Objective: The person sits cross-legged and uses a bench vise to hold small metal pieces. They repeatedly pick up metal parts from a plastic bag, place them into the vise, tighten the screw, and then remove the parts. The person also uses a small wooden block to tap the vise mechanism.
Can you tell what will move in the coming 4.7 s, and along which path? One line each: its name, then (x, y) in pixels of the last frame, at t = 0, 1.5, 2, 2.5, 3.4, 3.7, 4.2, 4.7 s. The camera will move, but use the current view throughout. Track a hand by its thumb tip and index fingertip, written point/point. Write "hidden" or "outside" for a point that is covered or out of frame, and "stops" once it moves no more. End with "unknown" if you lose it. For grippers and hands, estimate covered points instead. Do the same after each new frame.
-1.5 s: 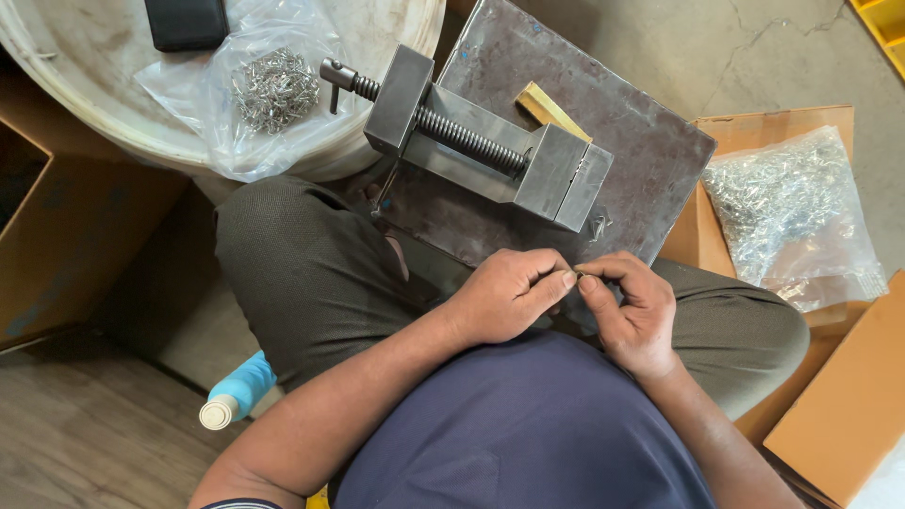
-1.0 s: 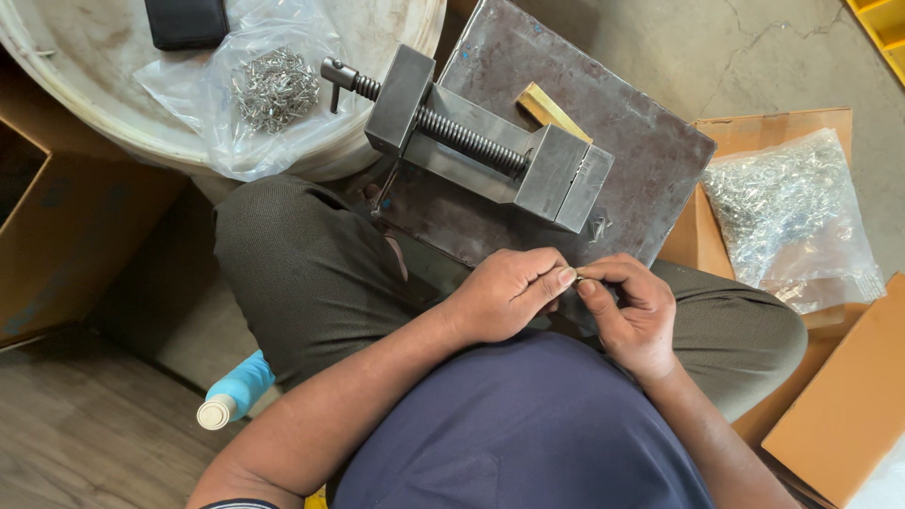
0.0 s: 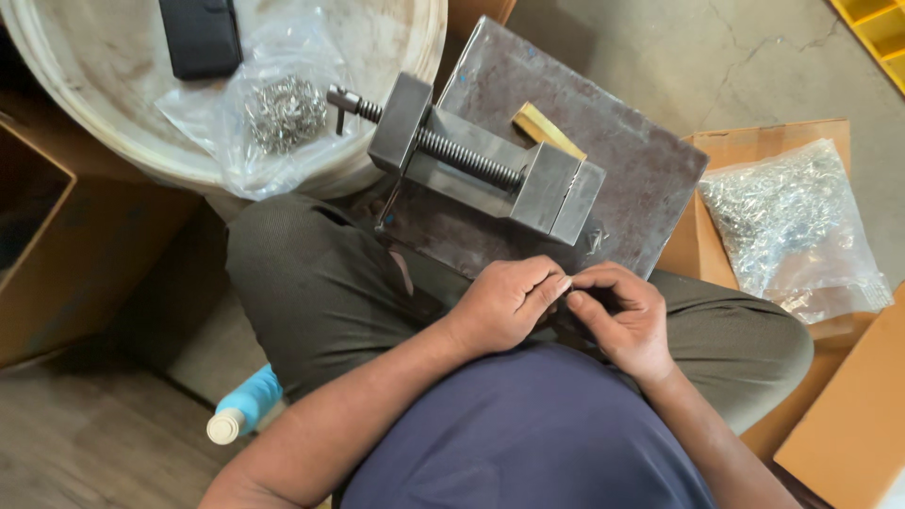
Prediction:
small metal pin: (570, 287) (562, 289) (560, 292) (553, 284) (552, 284) (553, 284) (553, 288) hidden
left hand: (562, 282)/(558, 290) (555, 289)/(551, 294) (552, 288)/(549, 297) (549, 272)/(556, 279) (552, 270)/(553, 283) (552, 271)/(553, 283) (554, 273)/(557, 285) (555, 305)/(552, 311)
right hand: (573, 299)/(574, 286) (573, 299)/(574, 291) (571, 302)/(574, 296) (560, 294)/(562, 287) (555, 295)/(558, 288) (555, 295)/(558, 288) (555, 297)/(557, 290) (561, 315)/(569, 310)

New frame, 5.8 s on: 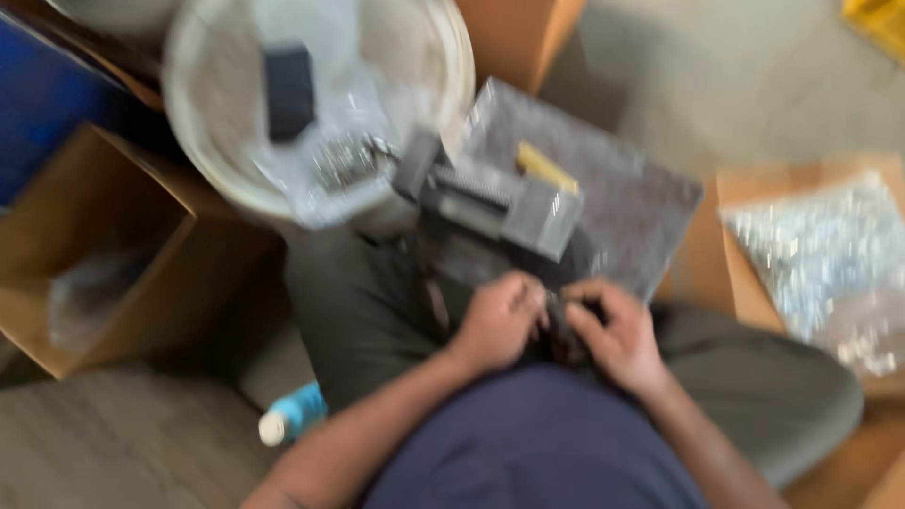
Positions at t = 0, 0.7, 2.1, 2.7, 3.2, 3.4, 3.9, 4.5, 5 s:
small metal pin: hidden hidden hidden hidden (572, 263) (572, 275) (586, 202) (566, 190) (571, 183)
left hand: (539, 297)/(542, 306) (261, 306)/(226, 282) (558, 281)/(555, 271) (558, 284)/(557, 271) (564, 269)/(565, 272) (564, 277)/(565, 283) (562, 286)/(566, 277) stops
right hand: (575, 316)/(572, 306) (608, 273)/(607, 266) (615, 227)/(617, 221) (601, 230)/(609, 229) (580, 271)/(589, 261) (581, 278)/(585, 269) (601, 206)/(606, 201) (578, 192)/(582, 189) (584, 194)/(585, 182)

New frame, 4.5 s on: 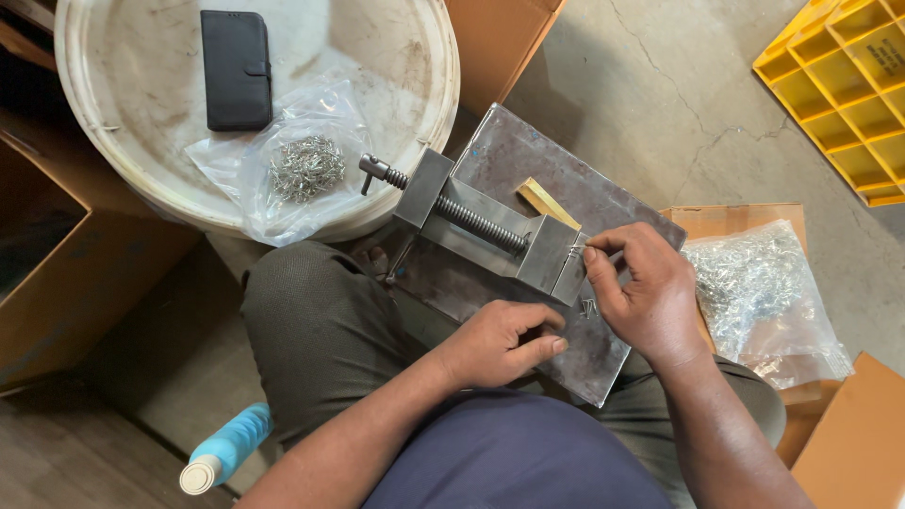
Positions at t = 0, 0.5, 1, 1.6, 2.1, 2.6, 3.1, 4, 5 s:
small metal pin: hidden hidden hidden hidden hidden (572, 292) (563, 321) (583, 256) hidden
right hand: (590, 251)/(594, 248) (596, 254)/(597, 242) (602, 303)/(602, 291) (579, 308)/(581, 303) (600, 304)/(601, 289) (579, 296)/(587, 292) (577, 313)/(569, 313) (595, 259)/(599, 253) (596, 302)/(598, 291)

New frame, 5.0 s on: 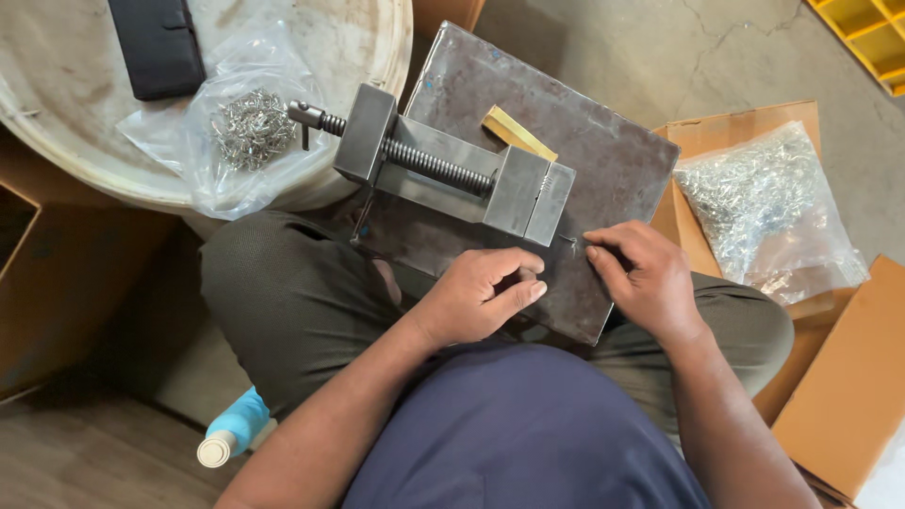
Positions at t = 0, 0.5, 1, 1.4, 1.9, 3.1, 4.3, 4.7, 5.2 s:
small metal pin: hidden hidden hidden (552, 275) (573, 213) hidden hidden hidden hidden
small metal pin: hidden hidden hidden hidden hidden (584, 251) (559, 288) (567, 215) (560, 207)
left hand: (539, 289)/(537, 275) (542, 296)/(539, 282) (549, 293)/(545, 274) (549, 290)/(543, 285) (559, 307)/(556, 281) (550, 295)/(547, 273) (551, 303)/(549, 296) (554, 310)/(553, 284) (554, 310)/(556, 284)
right hand: (592, 250)/(593, 237) (581, 245)/(579, 232) (586, 249)/(587, 243) (561, 276)/(565, 268) (589, 219)/(598, 211) (594, 247)/(596, 236) (567, 294)/(569, 287) (584, 219)/(589, 213) (568, 214)/(570, 202)

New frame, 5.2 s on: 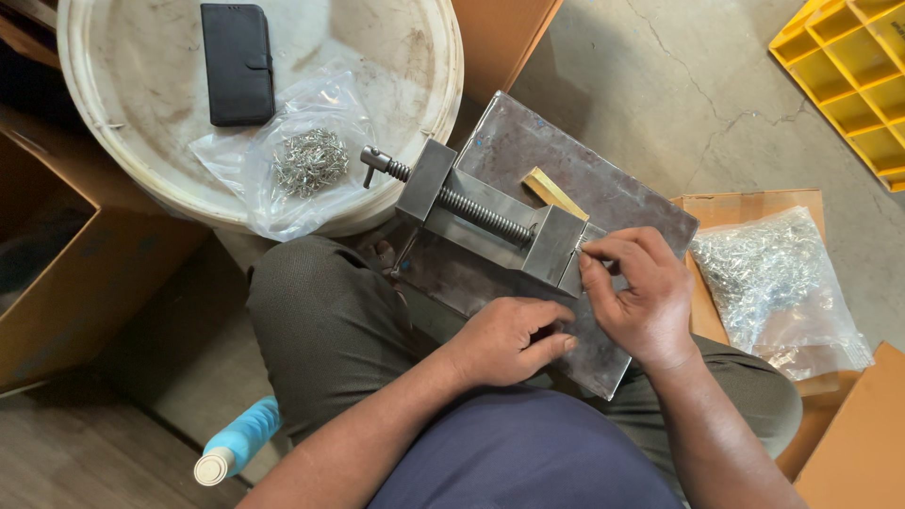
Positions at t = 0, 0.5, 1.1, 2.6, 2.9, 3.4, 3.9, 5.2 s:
small metal pin: (583, 289) (583, 289) (592, 289) (588, 325) (611, 239) (597, 239) hidden hidden
left hand: (570, 343)/(571, 320) (565, 337)/(562, 315) (567, 333)/(562, 311) (574, 346)/(572, 325) (575, 351)/(574, 326) (575, 352)/(574, 329) (550, 357)/(546, 336) (464, 325)/(464, 301)
right hand: (586, 256)/(589, 245) (612, 282)/(614, 272) (588, 293)/(591, 288) (596, 327)/(599, 320) (616, 246)/(625, 238) (599, 244)/(605, 236) (714, 279)/(717, 268) (741, 335)/(742, 332)

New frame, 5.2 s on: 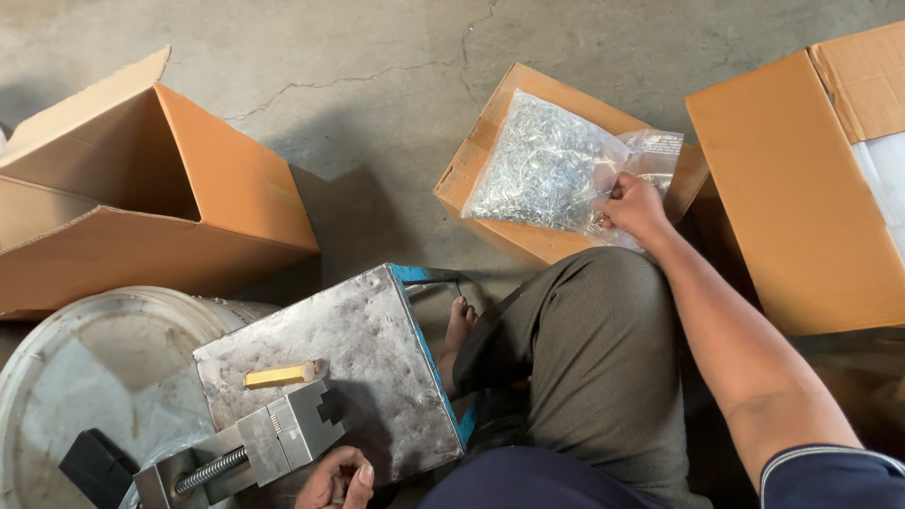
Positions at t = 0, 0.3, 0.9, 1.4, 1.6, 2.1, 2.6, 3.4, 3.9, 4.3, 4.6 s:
handful of metal pins: hidden (606, 207) (607, 210) (603, 215) (575, 233) (490, 288) (374, 362) (346, 407) stops
left hand: (361, 470)/(350, 452) (368, 466)/(362, 455) (362, 472)/(348, 455) (360, 478)/(354, 462) (385, 460)/(381, 444) (364, 460)/(356, 453) (366, 476)/(363, 445) (356, 461)/(350, 442) (362, 450)/(352, 428) (360, 453)/(352, 432) (356, 456)/(351, 440)
right hand: (593, 202)/(599, 192) (612, 191)/(614, 189) (608, 189)/(599, 192) (602, 196)/(598, 200) (593, 179)/(587, 186) (485, 251)/(489, 264) (365, 340)/(365, 345) (364, 386)/(352, 385) (371, 396)/(361, 383) (378, 394)/(372, 387) (376, 379)/(371, 372)

